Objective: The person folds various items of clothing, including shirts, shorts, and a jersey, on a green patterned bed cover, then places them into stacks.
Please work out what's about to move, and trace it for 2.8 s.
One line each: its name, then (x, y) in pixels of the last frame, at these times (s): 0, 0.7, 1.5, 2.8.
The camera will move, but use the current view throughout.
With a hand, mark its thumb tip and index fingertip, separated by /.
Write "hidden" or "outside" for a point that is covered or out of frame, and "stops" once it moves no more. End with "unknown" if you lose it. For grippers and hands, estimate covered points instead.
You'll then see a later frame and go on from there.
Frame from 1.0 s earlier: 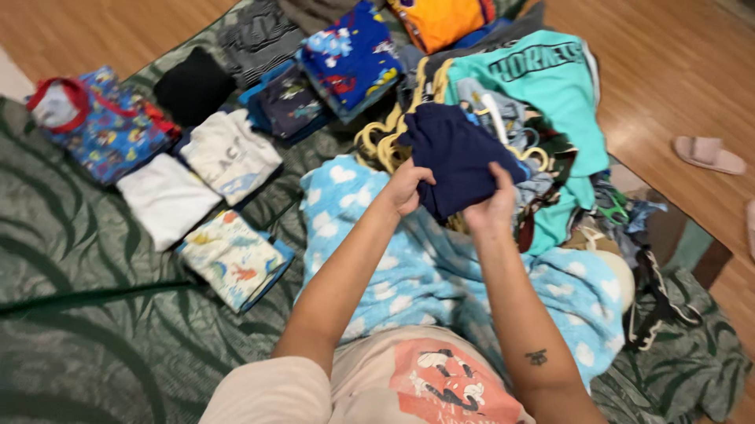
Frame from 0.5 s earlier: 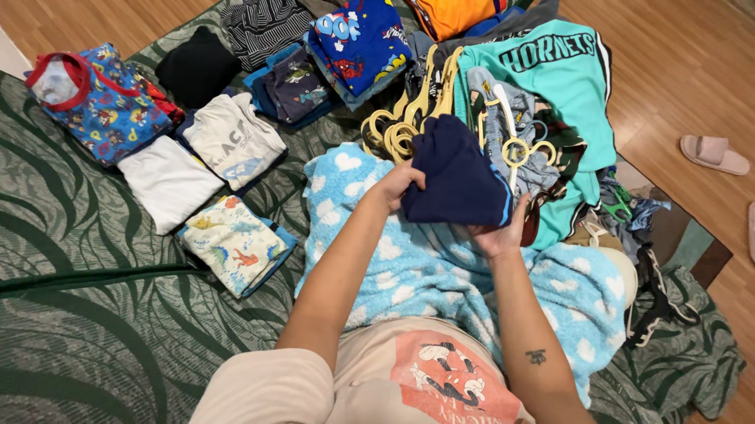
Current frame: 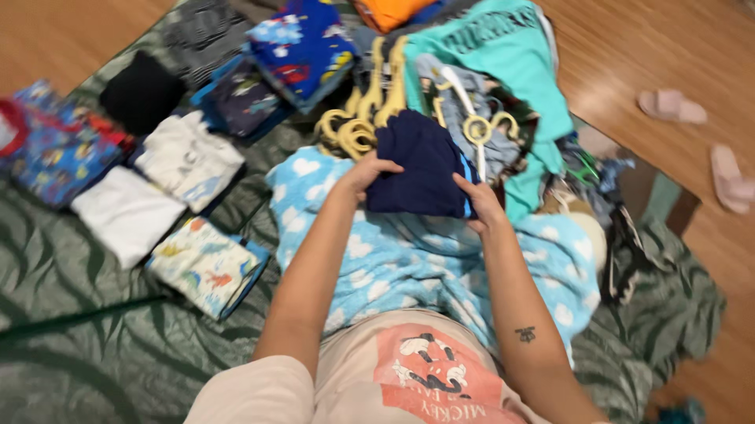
navy shorts with light blue stripes: (416, 168) (697, 364) (621, 386) (628, 381)
light blue blanket with white hearts: (413, 265) (413, 265) (413, 265) (456, 261)
left hand: (401, 169)/(410, 151) (623, 328)/(655, 295) (595, 338)/(610, 307) (551, 196)/(558, 191)
right hand: (456, 178)/(448, 174) (685, 394)/(702, 381) (643, 357)/(668, 355) (599, 241)/(604, 241)

